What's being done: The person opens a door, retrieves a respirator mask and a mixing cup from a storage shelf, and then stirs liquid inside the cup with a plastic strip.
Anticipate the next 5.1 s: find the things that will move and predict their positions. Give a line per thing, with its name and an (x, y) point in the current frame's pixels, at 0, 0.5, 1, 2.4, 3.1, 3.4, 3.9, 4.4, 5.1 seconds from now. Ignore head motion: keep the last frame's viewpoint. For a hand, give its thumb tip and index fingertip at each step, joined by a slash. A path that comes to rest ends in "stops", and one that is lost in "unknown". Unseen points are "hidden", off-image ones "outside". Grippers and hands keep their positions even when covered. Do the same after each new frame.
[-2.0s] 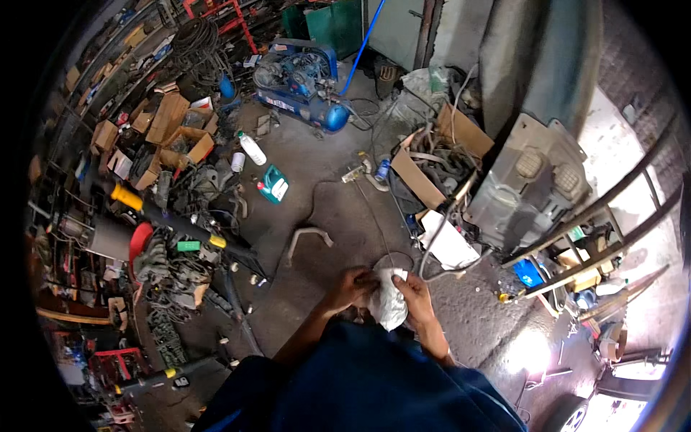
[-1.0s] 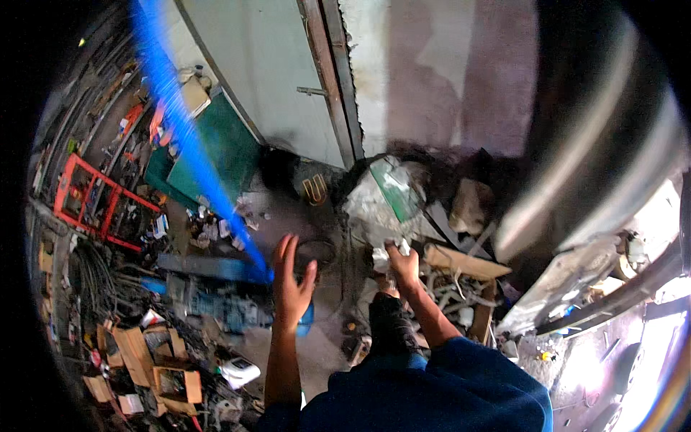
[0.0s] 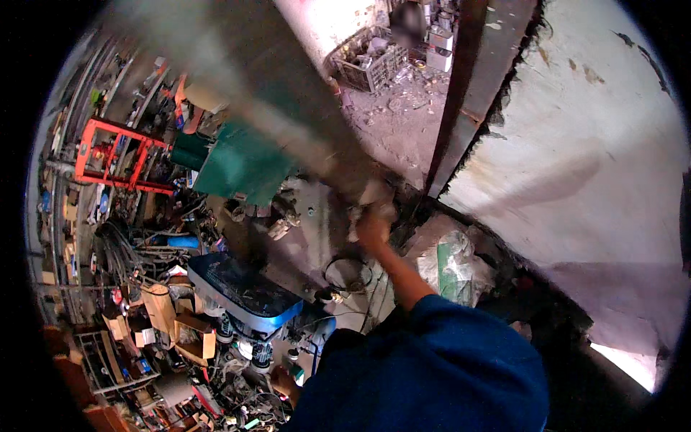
white crumpled rag: (358, 219) (341, 210) (324, 201) (508, 8) outside outside outside outside outside
grey metal door: (275, 92) (206, 136) (226, 98) hidden outside stops
left hand: (276, 367)/(277, 366) (225, 236)/(208, 247) (267, 194)/(260, 202) (503, 2)/(506, 6) outside outside outside outside outside
right hand: (363, 218)/(369, 215) (278, 263)/(280, 252) (318, 199)/(319, 199) (502, 5)/(505, 10) outside outside outside outside outside

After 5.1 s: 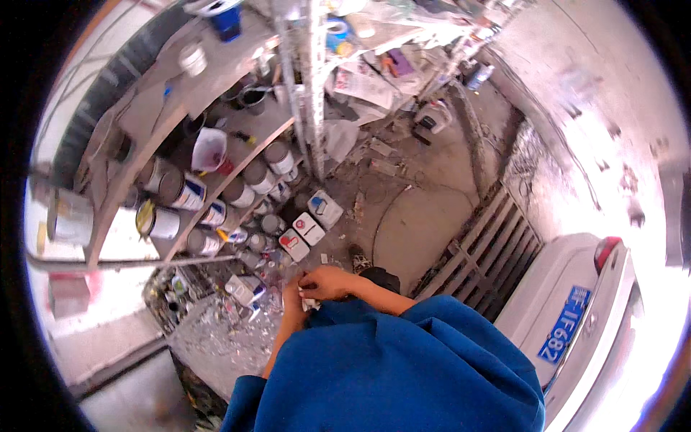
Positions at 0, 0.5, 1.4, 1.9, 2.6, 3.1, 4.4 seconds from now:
white crumpled rag: (309, 299) (311, 262) (414, 211) (433, 155) (466, 219) (454, 224) (464, 170)
clear plastic sleeve of cups: hidden outside outside outside outside (344, 3) outside
left hand: (301, 274)/(308, 275) (299, 245)/(312, 236) (394, 198)/(400, 203) (419, 135)/(421, 136) (449, 223)/(448, 221) (436, 229)/(441, 226) (447, 170)/(445, 166)
right hand: (303, 295)/(306, 289) (307, 270)/(306, 247) (430, 200)/(421, 196) (446, 136)/(443, 142) outside outside outside

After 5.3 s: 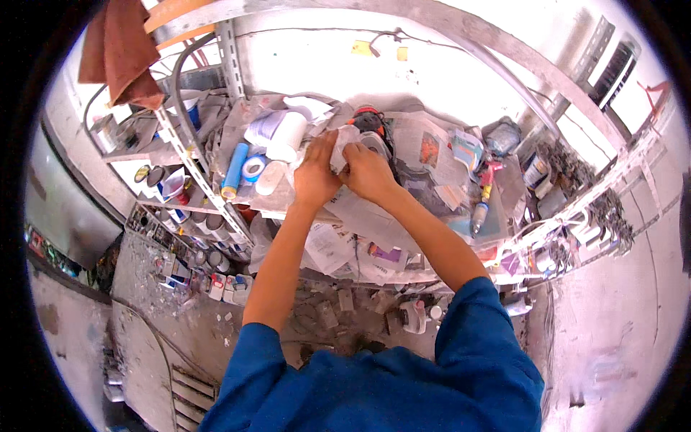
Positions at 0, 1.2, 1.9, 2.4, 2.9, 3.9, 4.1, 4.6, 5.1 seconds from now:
white crumpled rag: hidden (325, 283) (349, 386) (374, 400) hidden hidden hidden hidden hidden
clear plastic mixing cup: (362, 146) (365, 299) (338, 365) (364, 391) (335, 397) (315, 353) (316, 353) (322, 357) (327, 361)
clear plastic sleeve of cups: (337, 153) (324, 160) hidden hidden hidden hidden hidden hidden hidden
white paint can with grey pouring lid: hidden hidden hidden (402, 280) (369, 319) (328, 356) (325, 359) (329, 366) (330, 372)
left hand: (343, 165)/(334, 131) (340, 296)/(346, 266) (350, 369)/(336, 363) (373, 390)/(362, 390) (348, 398)/(329, 392) (315, 360)/(306, 348) (318, 359)/(307, 347) (322, 363)/(314, 351) (326, 367)/(320, 355)
right hand: (344, 172)/(350, 156) (389, 309)/(395, 295) (403, 319)/(401, 321) (407, 278)/(404, 280) (384, 326)/(386, 327) (334, 359)/(347, 365) (330, 357)/(343, 366) (332, 359)/(344, 373) (333, 356)/(343, 373)

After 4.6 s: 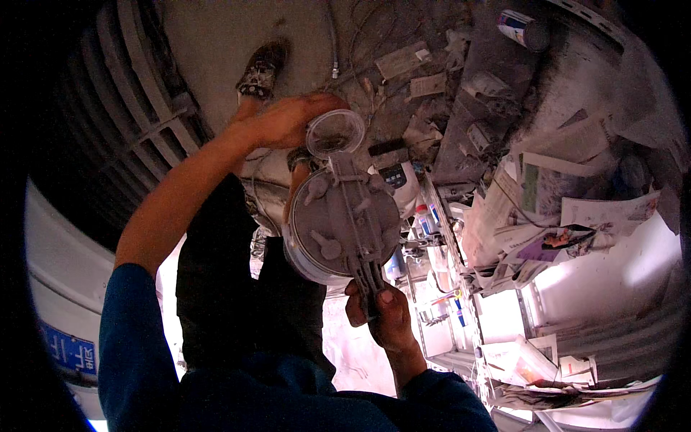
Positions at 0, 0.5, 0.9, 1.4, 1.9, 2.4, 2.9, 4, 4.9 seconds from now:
clear plastic mixing cup: (335, 135) (326, 143) (324, 133) (320, 116) (314, 115) (302, 104) (311, 114) stops
white paint can with grey pouring lid: (340, 224) (322, 227) (313, 216) (353, 179) (350, 168) (351, 142) (351, 155) stops
left hand: (318, 137)/(345, 107) (308, 143)/(336, 117) (307, 139)/(331, 107) (297, 108)/(332, 92) (297, 107)/(326, 97) (287, 96)/(313, 89) (296, 105)/(323, 98) stops
right hand: (389, 289)/(349, 291) (392, 273)/(345, 284) (368, 272)/(330, 275) (323, 236)/(329, 231) (323, 195)/(324, 194) (313, 163)/(315, 162) (318, 179)/(318, 175) (318, 175)/(317, 170) (311, 179)/(322, 182)

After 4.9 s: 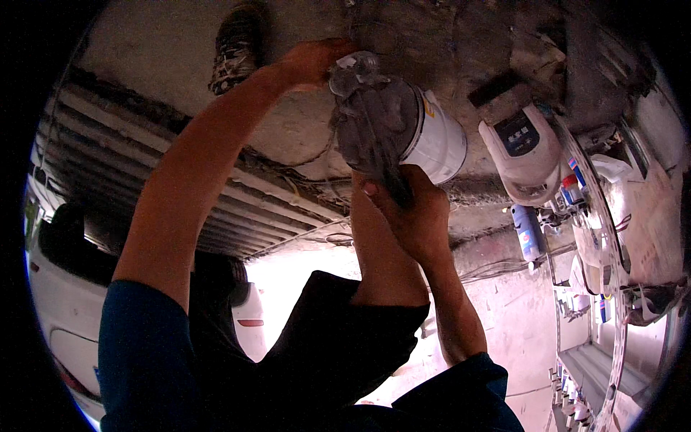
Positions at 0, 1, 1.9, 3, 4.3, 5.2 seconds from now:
clear plastic mixing cup: (355, 73) outside hidden hidden hidden hidden
white paint can with grey pouring lid: (399, 130) (529, 50) (525, 85) stops
left hand: (329, 74)/(361, 44) outside unknown
right hand: (365, 189)/(395, 182) (536, 106)/(528, 99) outside/(468, 430) unknown

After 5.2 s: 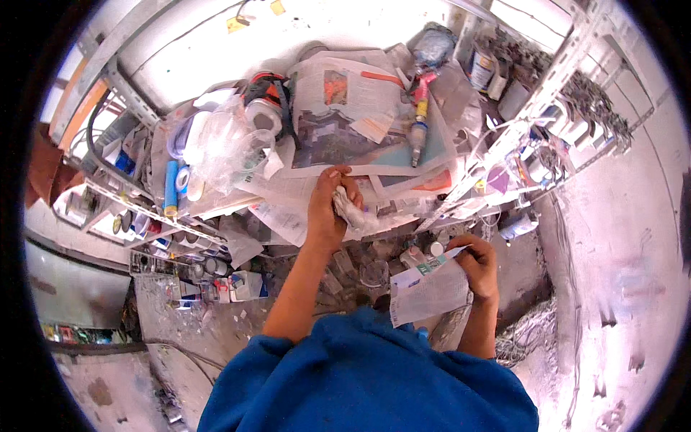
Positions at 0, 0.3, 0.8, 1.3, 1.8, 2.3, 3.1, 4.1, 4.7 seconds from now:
white crumpled rag: (350, 212) (389, 254) (469, 309) stops
flat plastic packet with blue label: (429, 288) (452, 308) (469, 321) (424, 332) (409, 349) (402, 342) (390, 339) (406, 332) (405, 336)
left hand: (334, 171)/(348, 173) (372, 243)/(382, 216) (465, 274)/(468, 270) (417, 312)/(415, 305) (400, 315)/(404, 310) (387, 310)/(391, 301) (391, 279)/(380, 281) (387, 291)/(390, 284) (393, 282)/(394, 279)
right hand: (458, 257)/(451, 247) (471, 280)/(464, 271) (486, 311)/(484, 300) (418, 320)/(425, 312) (411, 322)/(414, 314) (399, 317)/(401, 308) (389, 301)/(394, 295) (397, 303)/(402, 295) (400, 300)/(404, 292)

